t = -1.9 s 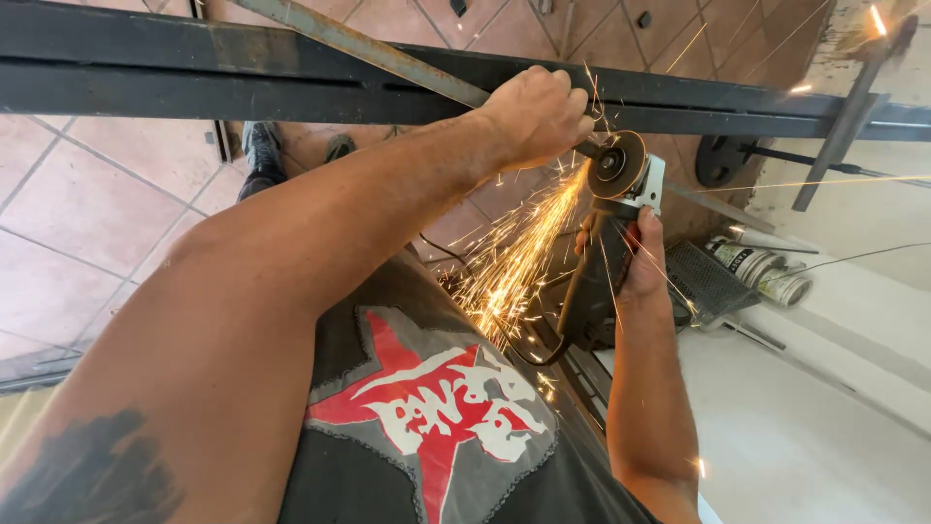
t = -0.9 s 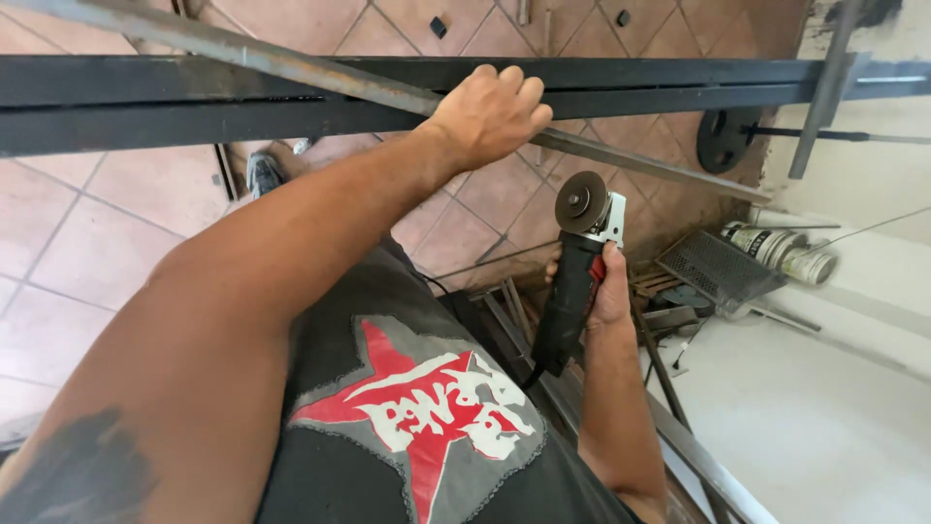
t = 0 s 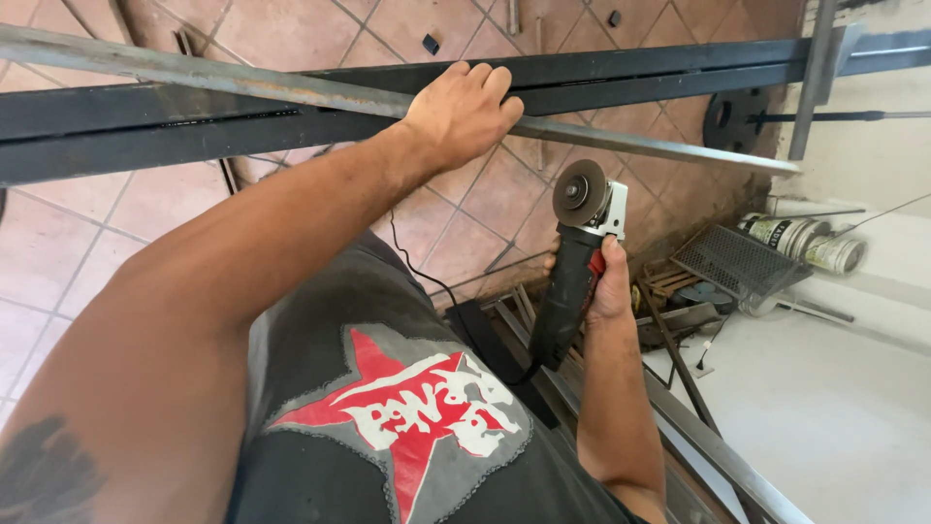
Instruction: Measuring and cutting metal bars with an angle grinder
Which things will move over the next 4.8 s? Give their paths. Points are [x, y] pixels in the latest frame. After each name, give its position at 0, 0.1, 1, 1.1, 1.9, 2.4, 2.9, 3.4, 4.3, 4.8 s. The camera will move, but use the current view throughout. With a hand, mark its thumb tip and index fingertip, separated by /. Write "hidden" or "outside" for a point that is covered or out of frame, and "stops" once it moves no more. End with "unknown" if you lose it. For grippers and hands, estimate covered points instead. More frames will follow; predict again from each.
angle grinder: [576, 258] [576, 258] [567, 221] [568, 221] [572, 213] [578, 208] [577, 203] [580, 203] [572, 223] [574, 215]
left hand: [490, 113]/[495, 114] [490, 115]/[495, 116] [500, 110]/[503, 111] [502, 109]/[504, 111] [510, 115]/[512, 113] [509, 112]/[515, 113] [511, 111]/[515, 111] [507, 114]/[513, 113] [508, 112]/[516, 114] [514, 115]/[517, 113]
right hand: [610, 239]/[560, 236] [609, 238]/[560, 235] [592, 190]/[550, 201] [593, 190]/[550, 201] [598, 184]/[554, 195] [607, 175]/[559, 187] [606, 169]/[557, 183] [607, 169]/[558, 186] [597, 193]/[557, 204] [603, 181]/[558, 197]

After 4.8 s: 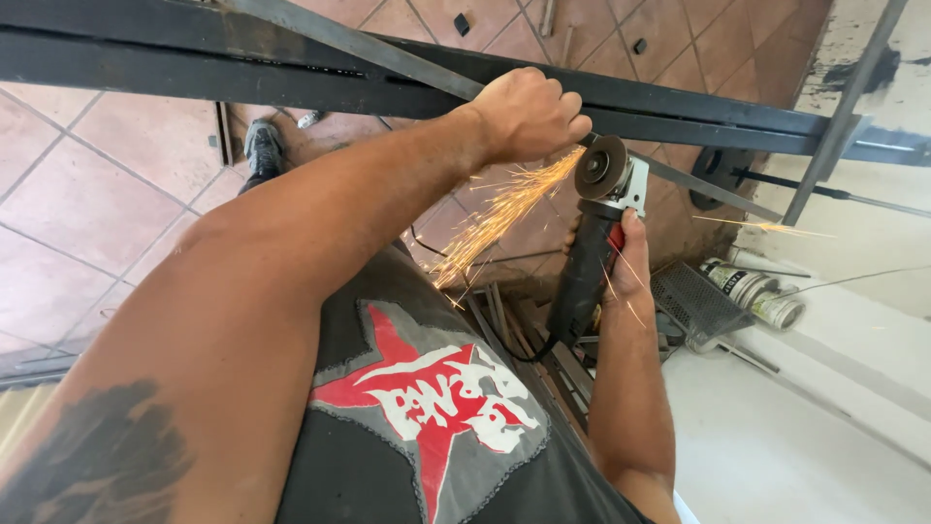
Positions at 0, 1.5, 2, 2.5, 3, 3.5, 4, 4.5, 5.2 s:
angle grinder: [594, 236] [600, 230] [609, 219] [576, 264] [577, 275] [569, 261] [518, 163] outside outside
long square metal bar: [451, 83] [456, 83] [455, 81] [448, 76] [423, 56] [404, 41] outside stops
left hand: [560, 126]/[562, 124] [564, 128]/[566, 124] [561, 124]/[564, 125] [557, 123]/[564, 120] [551, 110]/[556, 108] [549, 127]/[552, 100] [498, 253]/[476, 178] outside outside
right hand: [630, 210]/[581, 215] [637, 212]/[589, 204] [647, 192]/[596, 194] [599, 263]/[568, 237] [600, 286]/[580, 252] [600, 276]/[581, 239] [535, 197]/[526, 144] [358, 232]/[354, 183] [312, 277]/[303, 240]

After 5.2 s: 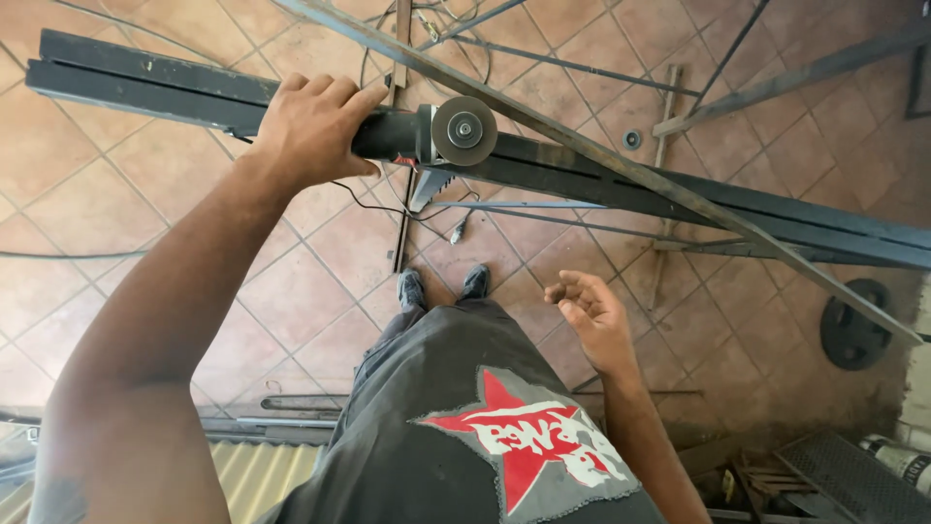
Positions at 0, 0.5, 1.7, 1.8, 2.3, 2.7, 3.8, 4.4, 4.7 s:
long square metal bar: [575, 143] [575, 143] [578, 192] [600, 201] [609, 228] [614, 246] [497, 360] [476, 370] [573, 340]
left hand: [373, 168]/[381, 92] [374, 174]/[378, 78] [709, 232]/[723, 220] [725, 246]/[740, 234] [738, 284]/[716, 263] [824, 328]/[791, 301] [634, 423]/[596, 411] [659, 426]/[628, 417] [740, 407]/[714, 403]
right hand: [564, 303]/[559, 277] [601, 325]/[597, 302] [902, 340]/[885, 340] outside/[898, 368] outside outside outside/[927, 447] outside outside

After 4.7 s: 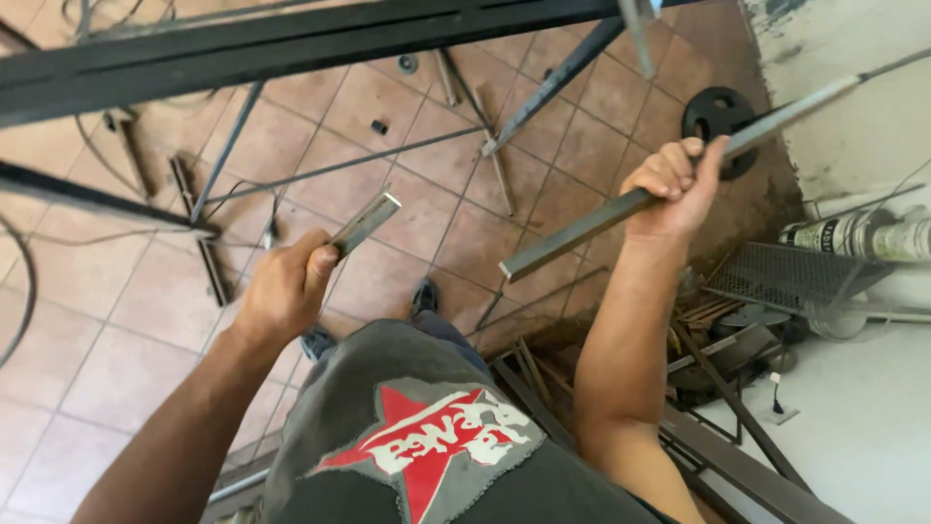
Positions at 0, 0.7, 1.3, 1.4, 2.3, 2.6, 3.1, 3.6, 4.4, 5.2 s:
long square metal bar: [298, 277] [351, 140] [463, 14] [480, 2] outside outside [43, 296] outside outside outside
short square metal bar piece: [676, 180] [653, 50] outside outside outside outside hidden hidden hidden hidden
left hand: [333, 250]/[331, 262] [564, 80]/[538, 97] [636, 11]/[598, 20] [646, 8]/[608, 11] [619, 24]/[592, 35] [557, 0]/[548, 6] [163, 241]/[148, 247] outside outside outside
right hand: [723, 144]/[699, 152] [654, 53]/[655, 41] outside outside outside [385, 7]/outside [302, 210]/[308, 204] [9, 227]/outside outside outside

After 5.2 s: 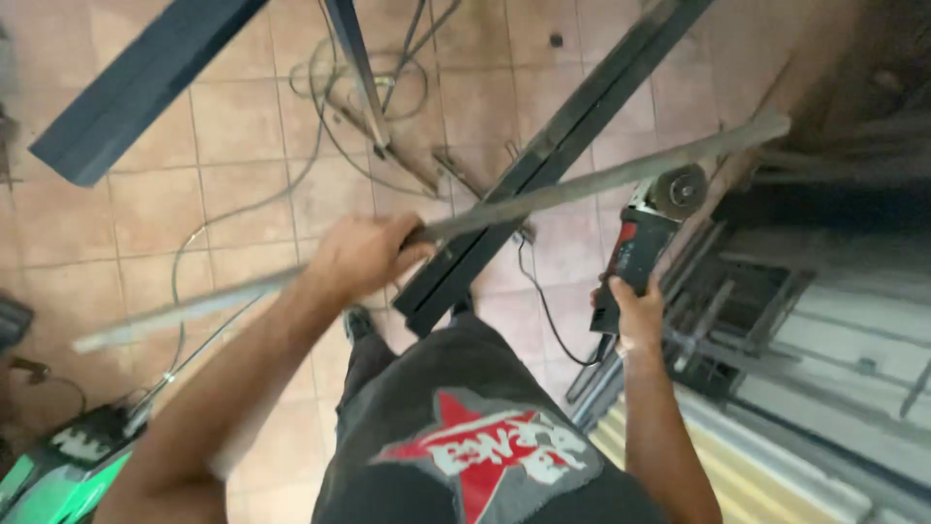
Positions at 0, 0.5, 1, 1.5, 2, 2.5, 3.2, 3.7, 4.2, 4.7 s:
angle grinder: [644, 245] [562, 460] [516, 465] [438, 456] [477, 429] [480, 381] [472, 366] [474, 367] [469, 363] [477, 371]
long square metal bar: [444, 229] [371, 204] [393, 202] [402, 207] [369, 192] [361, 184] stops
left hand: [430, 252]/[414, 232] [420, 241]/[411, 217] [425, 232]/[417, 214] [436, 242]/[437, 223] [445, 246]/[431, 233] [445, 248]/[426, 238] [449, 248]/[406, 232] [451, 248]/[415, 234] stops
right hand: [611, 280]/[623, 269] [558, 467]/[566, 427] [528, 481]/[542, 440] [446, 474]/[481, 440] [514, 439]/[497, 414] [519, 373]/[511, 368] [516, 353]/[478, 351] [516, 354]/[479, 354] [511, 349]/[477, 353] [521, 358]/[479, 363]

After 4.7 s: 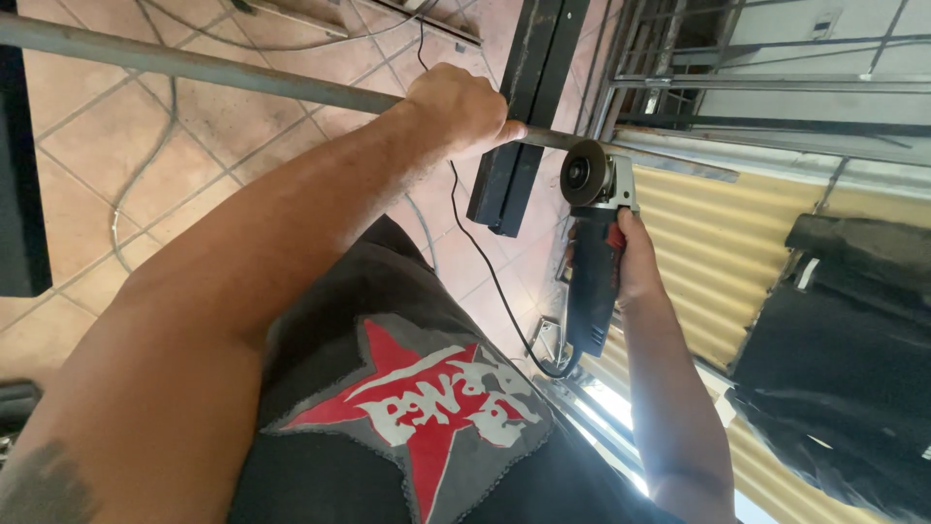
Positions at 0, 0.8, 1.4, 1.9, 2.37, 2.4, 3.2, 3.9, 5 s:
right hand: [624, 210]/[576, 229] [623, 205]/[575, 213] [619, 212]/[575, 219] [623, 202]/[575, 212] [626, 197]/[577, 209] [626, 197]/[578, 210] [615, 206]/[573, 219] [610, 215]/[568, 232] [614, 199]/[566, 209]

